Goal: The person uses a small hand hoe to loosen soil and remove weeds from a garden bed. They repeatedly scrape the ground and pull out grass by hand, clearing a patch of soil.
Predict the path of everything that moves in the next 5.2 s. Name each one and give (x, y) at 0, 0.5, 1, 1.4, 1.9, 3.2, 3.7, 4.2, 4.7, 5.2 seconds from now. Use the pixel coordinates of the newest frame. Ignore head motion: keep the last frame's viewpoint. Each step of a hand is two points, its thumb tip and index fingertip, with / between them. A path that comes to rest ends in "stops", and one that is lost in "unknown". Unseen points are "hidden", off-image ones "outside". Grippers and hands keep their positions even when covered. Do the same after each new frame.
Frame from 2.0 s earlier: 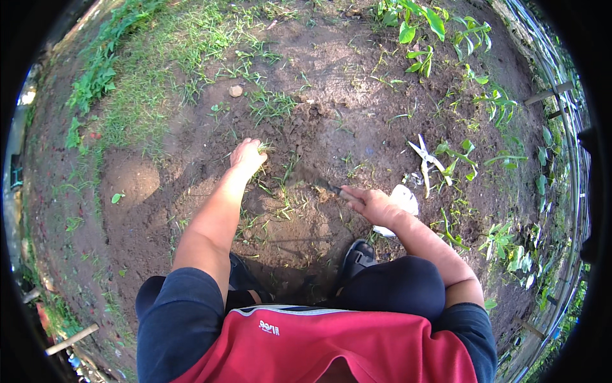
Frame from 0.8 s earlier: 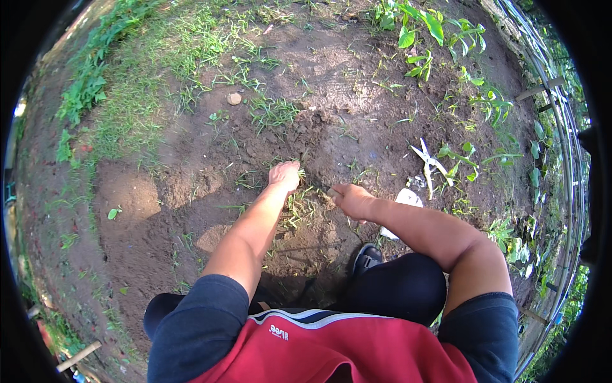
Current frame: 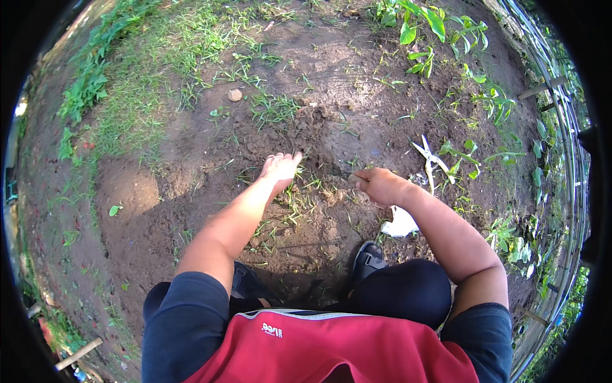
small hand hoe with wooden handle: (345, 175) (331, 173) (338, 169) (373, 171) (375, 164) (367, 161) (362, 164) (394, 160) (371, 154) (392, 146)
bunch of grass weeds: (296, 169) (307, 168) (296, 155) (307, 150) (341, 147) (343, 145) (349, 133) (325, 123) (343, 141) (291, 122)
left hand: (288, 168)/(293, 157) (304, 163)/(301, 161) (286, 158)/(286, 155) (300, 154)/(303, 143) (337, 140)/(343, 132) (336, 138)/(347, 132) (346, 126)/(343, 125) (322, 117)/(321, 114) (341, 134)/(341, 133) (286, 127)/(287, 113)
right hand: (356, 182)/(357, 181) (336, 183)/(341, 179) (354, 181)/(352, 171) (387, 187)/(385, 173) (382, 175)/(382, 172) (372, 171)/(373, 166) (372, 187)/(371, 173) (404, 179)/(402, 170) (377, 170)/(379, 159) (398, 169)/(399, 148)

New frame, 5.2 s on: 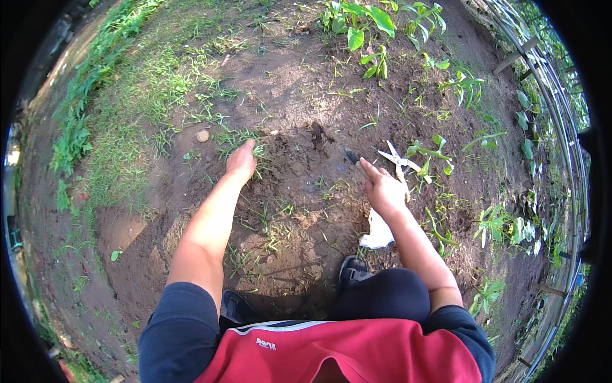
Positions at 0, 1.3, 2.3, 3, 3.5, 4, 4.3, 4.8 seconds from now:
small hand hoe with wooden handle: (355, 159) (323, 220) (317, 220) (327, 222) (333, 214) (320, 197) (314, 224) (299, 226)
bunch of grass weeds: (256, 153) (295, 208) (288, 205) (284, 204) (238, 182) (234, 198) (265, 228) (274, 219)
left hand: (252, 159)/(252, 146) (288, 201)/(286, 200) (282, 206)/(286, 199) (275, 203)/(280, 195) (238, 168)/(236, 162) (232, 197)/(226, 191) (256, 231)/(266, 218) (268, 215)/(266, 213)
right hand: (366, 181)/(363, 159) (330, 228)/(334, 222) (328, 230)/(327, 224) (344, 234)/(339, 222) (356, 229)/(350, 216) (339, 210)/(338, 195) (330, 231)/(329, 220) (311, 231)/(311, 228)

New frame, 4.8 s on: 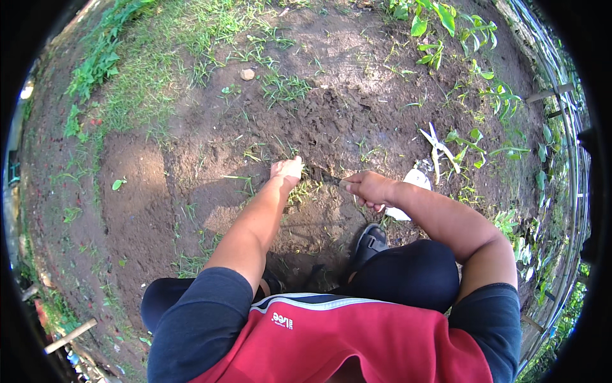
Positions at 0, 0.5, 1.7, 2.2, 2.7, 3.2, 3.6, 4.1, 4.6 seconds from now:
small hand hoe with wooden handle: (334, 180) (330, 187) (270, 176) (270, 179) (273, 157) (277, 129) (296, 170) (276, 201) (267, 195)
bunch of grass weeds: (301, 172) (300, 172) (251, 163) (251, 162) (235, 140) (229, 143) (234, 187) (260, 181) (256, 179)
left hand: (296, 167)/(293, 165) (296, 167)/(293, 166) (244, 170)/(254, 157) (248, 158)/(249, 155) (227, 131)/(230, 129) (224, 134)/(221, 135) (227, 187)/(237, 180) (251, 182)/(259, 176) (247, 179)/(254, 174)
right hand: (346, 187)/(344, 186) (346, 200)/(343, 191) (276, 185)/(280, 181) (281, 195)/(283, 187) (285, 173)/(287, 161) (298, 165)/(300, 138) (309, 190)/(309, 171) (289, 216)/(293, 206) (268, 209)/(274, 199)

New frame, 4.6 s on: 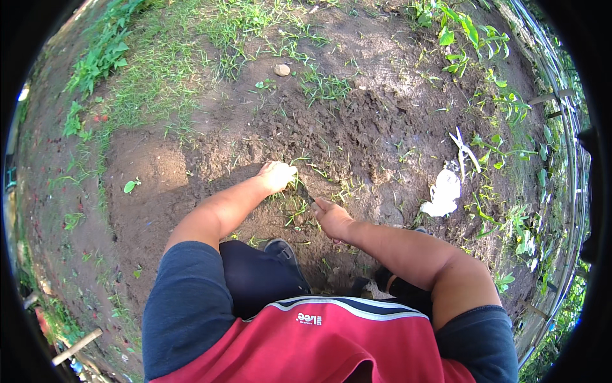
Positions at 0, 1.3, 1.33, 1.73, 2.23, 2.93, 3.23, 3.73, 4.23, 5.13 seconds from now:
small hand hoe with wooden handle: (310, 195) (330, 186) (328, 187) (329, 177) (337, 161) (348, 137) (344, 177) (321, 193) (323, 189) (354, 161)
bunch of grass weeds: (292, 179) (292, 179) (292, 178) (288, 177) (257, 171) (296, 171) (299, 175) (296, 179) (295, 177) (289, 149)
left hand: (283, 179)/(289, 174) (284, 187)/(282, 180) (286, 185)/(284, 180) (283, 182)/(281, 178) (249, 178)/(245, 164) (288, 172)/(283, 176) (291, 178)/(289, 179) (291, 174)/(290, 176) (288, 176)/(287, 173) (290, 156)/(282, 145)
right hand: (313, 210)/(315, 199) (339, 190)/(335, 183) (336, 191)/(330, 184) (353, 182)/(339, 172) (337, 153)/(330, 150) (371, 143)/(362, 137) (362, 178)/(356, 170) (336, 206)/(332, 194) (337, 202)/(332, 186) (371, 177)/(366, 161)

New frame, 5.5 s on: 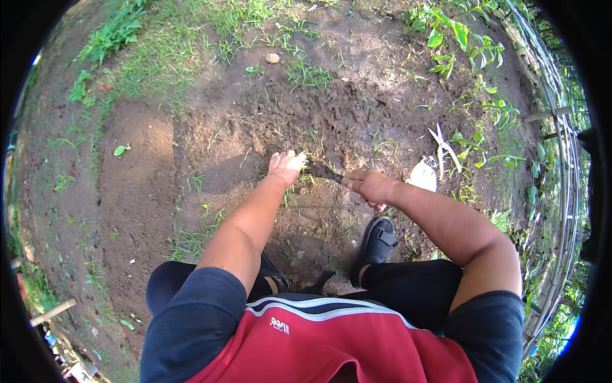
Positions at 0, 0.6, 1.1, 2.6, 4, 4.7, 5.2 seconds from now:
small hand hoe with wooden handle: (335, 177) (329, 175) (347, 157) (306, 167) (297, 169) (365, 172) (358, 190)
bunch of grass weeds: (302, 165) (304, 168) (277, 139) (256, 156) (262, 162) (305, 171) (318, 179)
left hand: (293, 167)/(301, 158) (297, 168)/(297, 167) (278, 139)/(270, 133) (258, 163)/(253, 157) (260, 171)/(255, 165) (297, 180)/(297, 172) (312, 178)/(309, 175)
right hand: (348, 184)/(346, 180) (340, 182)/(338, 178) (360, 165)/(353, 154) (317, 171)/(315, 165) (322, 177)/(313, 165) (385, 177)/(381, 173) (375, 200)/(370, 192)

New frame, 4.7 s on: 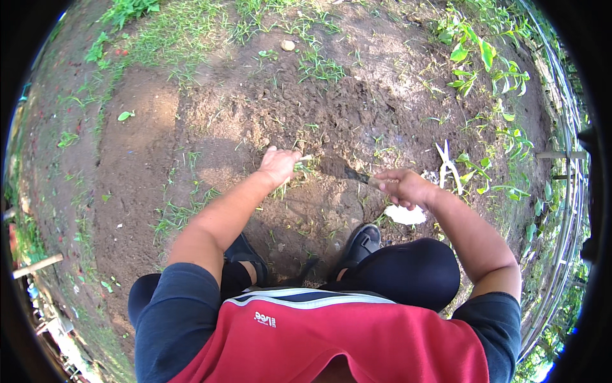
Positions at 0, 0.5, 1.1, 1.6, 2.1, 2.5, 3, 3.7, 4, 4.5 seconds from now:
small hand hoe with wooden handle: (360, 176) (350, 192) (351, 188) (353, 186) (341, 193) (342, 193) (350, 166) (322, 189) (320, 191) (322, 177)
bunch of grass weeds: (300, 164) (313, 174) (311, 161) (307, 157) (317, 173) (313, 169) (288, 133) (290, 177) (291, 174) (270, 145)
left hand: (291, 172)/(292, 163) (307, 172)/(305, 168) (305, 160)/(302, 158) (296, 158)/(299, 154) (311, 168)/(308, 167) (306, 166)/(307, 164) (283, 130)/(280, 124) (283, 180)/(283, 177) (281, 179)/(284, 178) (265, 150)/(267, 146)
right hand: (379, 185)/(376, 179) (365, 206)/(363, 198) (368, 203)/(363, 193) (373, 198)/(368, 190) (355, 205)/(352, 196) (357, 208)/(353, 197) (364, 187)/(363, 171) (336, 192)/(332, 192) (337, 199)/(334, 195) (342, 188)/(339, 178)

